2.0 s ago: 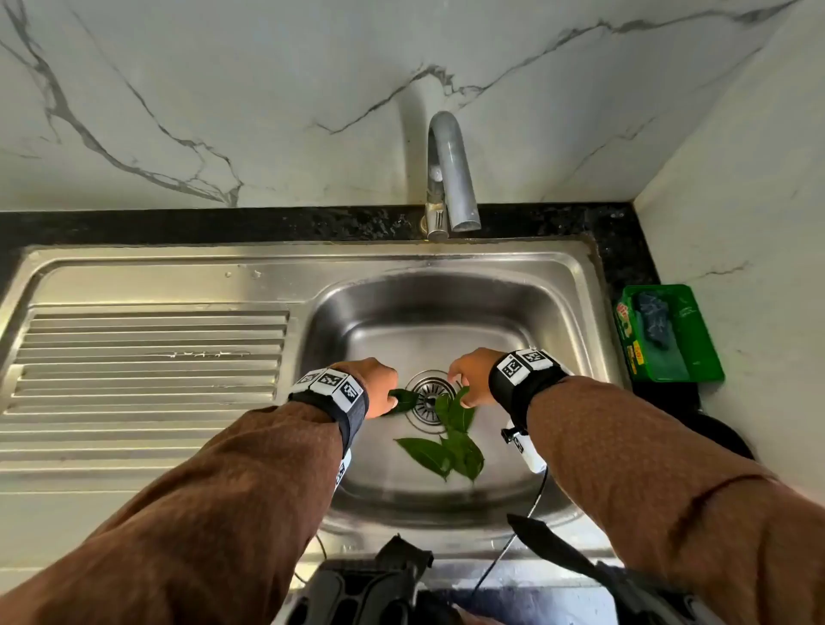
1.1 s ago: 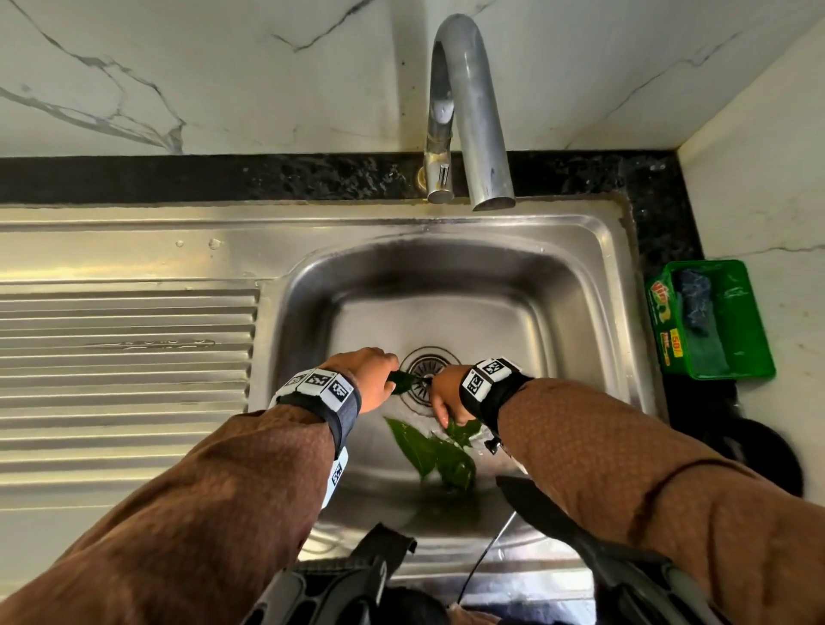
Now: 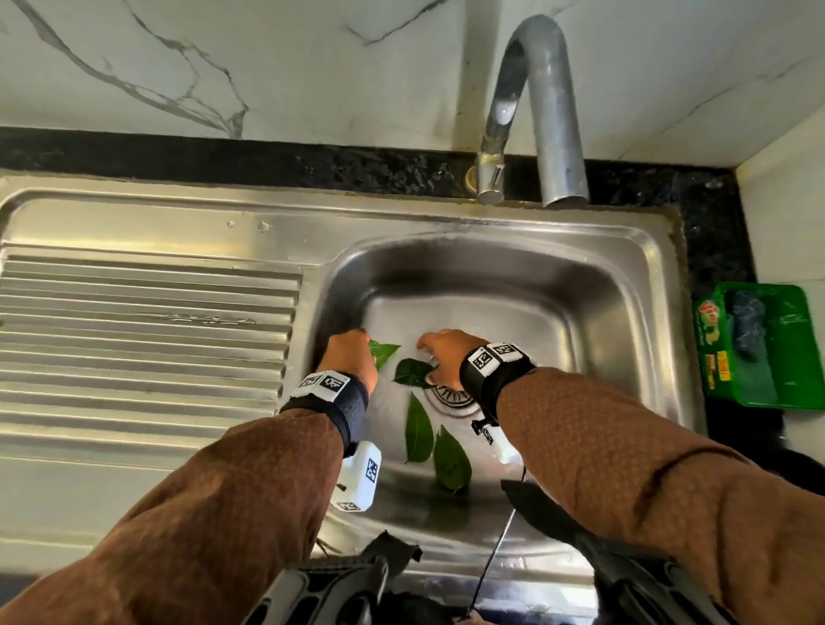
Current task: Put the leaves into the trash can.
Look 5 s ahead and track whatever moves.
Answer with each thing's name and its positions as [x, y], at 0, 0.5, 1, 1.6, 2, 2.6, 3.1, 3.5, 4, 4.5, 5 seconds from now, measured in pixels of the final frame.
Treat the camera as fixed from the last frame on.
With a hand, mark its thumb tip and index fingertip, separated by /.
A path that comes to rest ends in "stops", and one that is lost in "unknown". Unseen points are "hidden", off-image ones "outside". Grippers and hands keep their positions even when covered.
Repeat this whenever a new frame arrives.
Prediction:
green leaves: [382, 352] [395, 343] [417, 355] [384, 358] [432, 367] [392, 364] [391, 369] [397, 360] [447, 380] [427, 419] [410, 416]
left hand: [368, 359]/[368, 349] [381, 347]/[384, 330] [420, 346]/[412, 334] [383, 354]/[368, 324] [436, 362]/[433, 349] [394, 367]/[380, 358] [390, 364]/[393, 361] [399, 359]/[395, 354] [431, 336]/[450, 341] [421, 375]/[432, 351] [411, 399]/[400, 351]
right hand: [428, 381]/[422, 351] [444, 353]/[452, 353] [425, 367]/[426, 363] [417, 411]/[408, 403] [438, 365]/[440, 339] [448, 418]/[437, 413] [420, 466]/[408, 458] [460, 388]/[447, 390] [462, 354]/[446, 335] [453, 429]/[442, 351] [428, 425]/[426, 364]

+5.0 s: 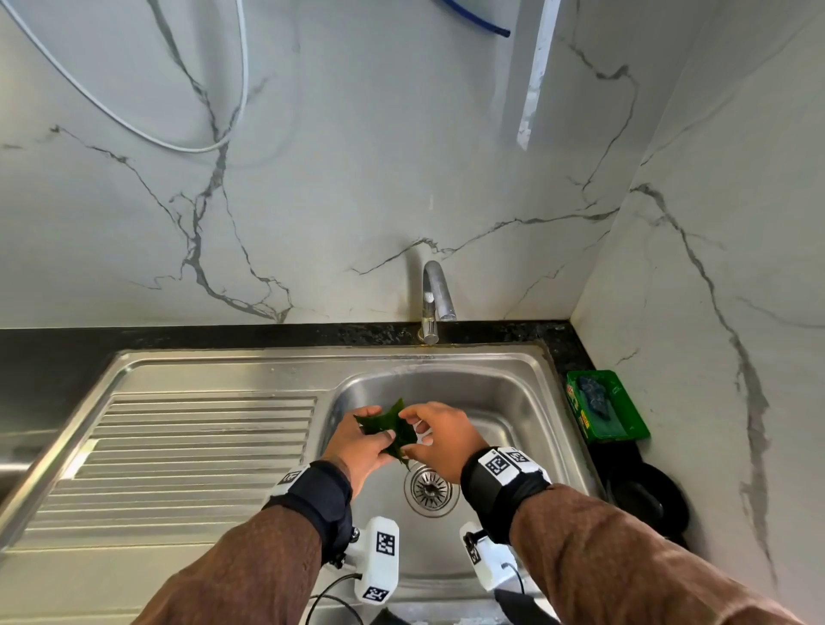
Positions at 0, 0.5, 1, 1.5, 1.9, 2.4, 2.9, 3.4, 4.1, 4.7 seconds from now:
green leaves: [391, 428] [409, 425] [396, 437] [404, 438] [417, 428] [465, 481] outside outside outside outside
left hand: [391, 440]/[383, 414] [403, 445]/[393, 421] [389, 433]/[387, 422] [391, 415]/[396, 429] [419, 433]/[411, 414] [450, 487]/[454, 474] outside outside outside outside
right hand: [403, 451]/[399, 415] [408, 437]/[406, 422] [397, 434]/[392, 419] [424, 433]/[406, 426] [427, 429]/[418, 416] [468, 492]/[467, 470] outside outside outside outside

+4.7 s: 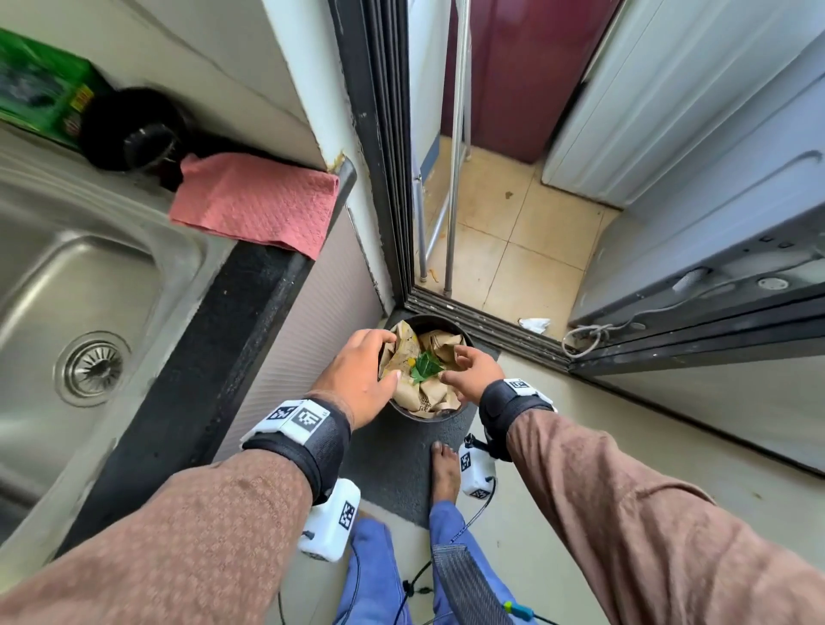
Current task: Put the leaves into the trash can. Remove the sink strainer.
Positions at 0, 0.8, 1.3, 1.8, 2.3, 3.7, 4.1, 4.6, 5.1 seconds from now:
round metal sink strainer: [94, 369] [94, 369] [94, 369] [94, 369] [94, 369] [73, 372] [29, 358] outside outside
left hand: [398, 370]/[395, 338] [54, 229]/[44, 173] outside outside outside outside outside outside outside
right hand: [438, 376]/[452, 347] [182, 239]/[155, 225] outside outside [9, 352]/[16, 351] [70, 368]/[73, 364] [36, 349]/[36, 346] outside outside

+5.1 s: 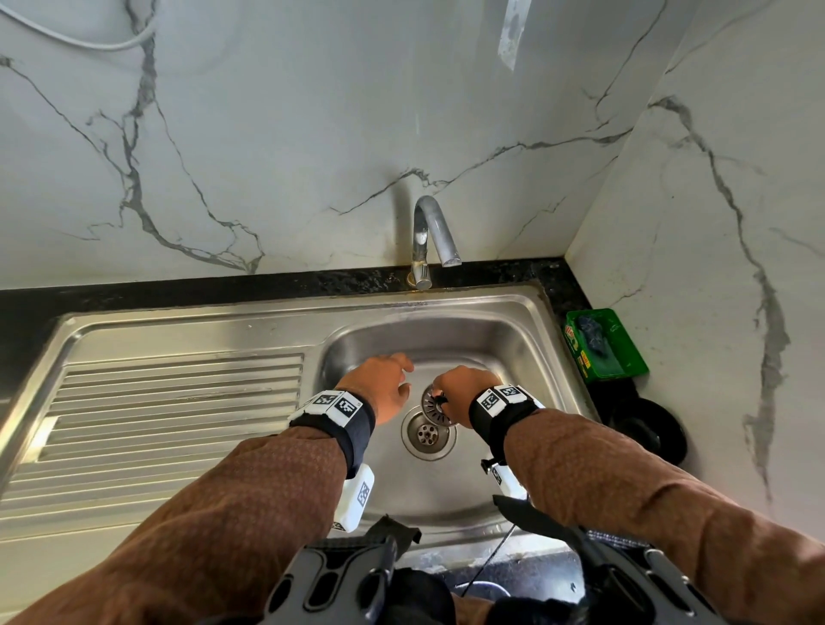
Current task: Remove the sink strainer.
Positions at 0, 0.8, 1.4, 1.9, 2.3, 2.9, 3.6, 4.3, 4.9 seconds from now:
round metal sink strainer: [437, 406] [438, 399] [417, 394] [288, 387] [254, 394] [257, 388] stops
left hand: [408, 383]/[411, 368] [404, 388]/[407, 372] [382, 387]/[385, 372] [255, 403]/[258, 382] [228, 408]/[231, 389] [228, 404]/[232, 378] [362, 393]/[374, 354] [416, 393]/[422, 360] [378, 414]/[374, 382]
right hand: [447, 405]/[437, 391] [449, 401]/[441, 389] [427, 398]/[420, 387] [301, 382]/[297, 380] [260, 393]/[259, 391] [268, 385]/[267, 369] [420, 398]/[419, 375] [481, 399]/[475, 381] [445, 404]/[435, 390]

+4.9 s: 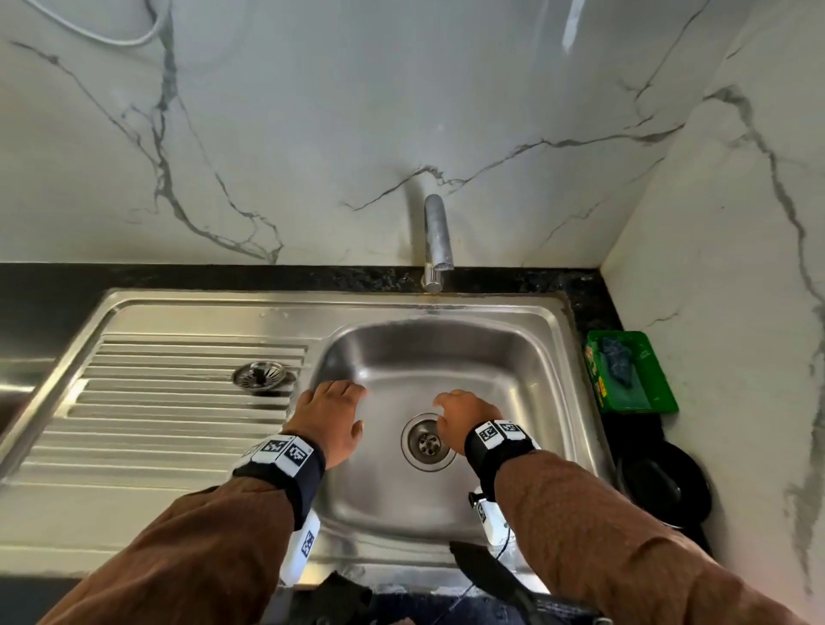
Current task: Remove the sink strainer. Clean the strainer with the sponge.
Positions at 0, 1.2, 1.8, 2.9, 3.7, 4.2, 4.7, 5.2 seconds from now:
round metal sink strainer: [260, 375] [260, 375] [260, 375] [260, 375] [265, 375] [269, 376] [366, 371] [410, 374]
blue-gray scrub sponge: [617, 361] [617, 361] hidden [623, 364] [422, 399] [393, 407] [417, 356] [426, 382]
left hand: [364, 415]/[367, 382] [388, 403]/[400, 375] [396, 386]/[404, 365] [434, 382]/[442, 361] [297, 369]/[299, 343] [249, 381]/[236, 367] [349, 356]/[351, 358] [393, 352]/[401, 351]
right hand: [441, 414]/[434, 399] [469, 442]/[469, 416] [584, 347]/[576, 346] [630, 372]/[627, 364] [432, 399]/[424, 393] [404, 406]/[395, 398] [430, 360]/[413, 344] [447, 382]/[426, 371]

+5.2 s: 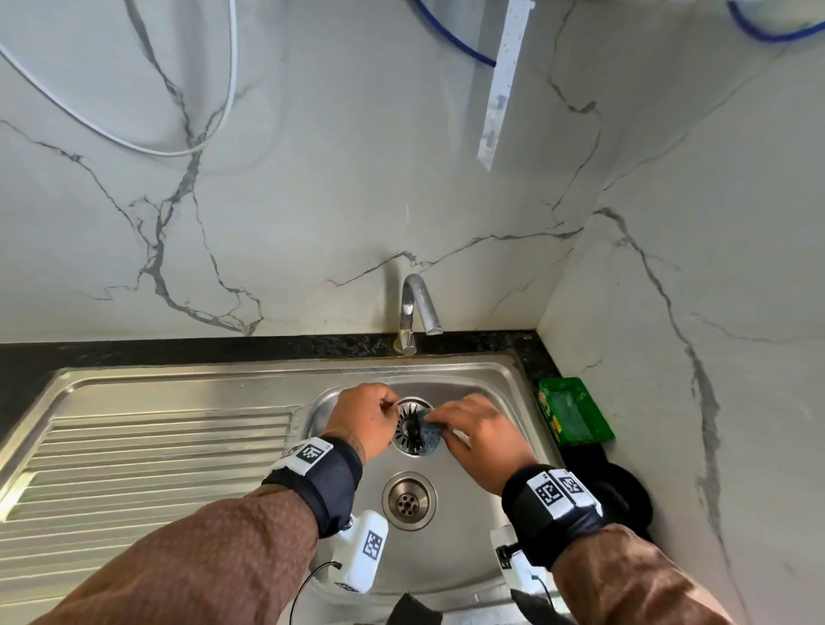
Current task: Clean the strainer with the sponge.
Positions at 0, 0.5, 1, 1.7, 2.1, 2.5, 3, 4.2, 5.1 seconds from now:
round metal sink strainer: [412, 427] [422, 423] [422, 413] [428, 437] [440, 412] [443, 411] [431, 406] [426, 407] [419, 411]
blue-gray scrub sponge: [429, 432] [442, 440] [441, 433] [456, 432] [433, 440] [442, 438] [456, 421] [446, 428] [437, 435]
left hand: [398, 408]/[404, 406] [406, 405]/[412, 395] [400, 405]/[407, 396] [415, 423]/[419, 419] [419, 410]/[419, 403] [420, 415]/[421, 407] [416, 406]/[412, 404] [405, 408]/[405, 407] [399, 412]/[398, 405]
right hand: [448, 430]/[430, 422] [453, 443]/[438, 433] [442, 453]/[436, 436] [460, 437]/[446, 433] [441, 447]/[434, 434] [450, 445]/[444, 435] [460, 433]/[447, 422] [452, 434]/[439, 428] [440, 443]/[433, 431]

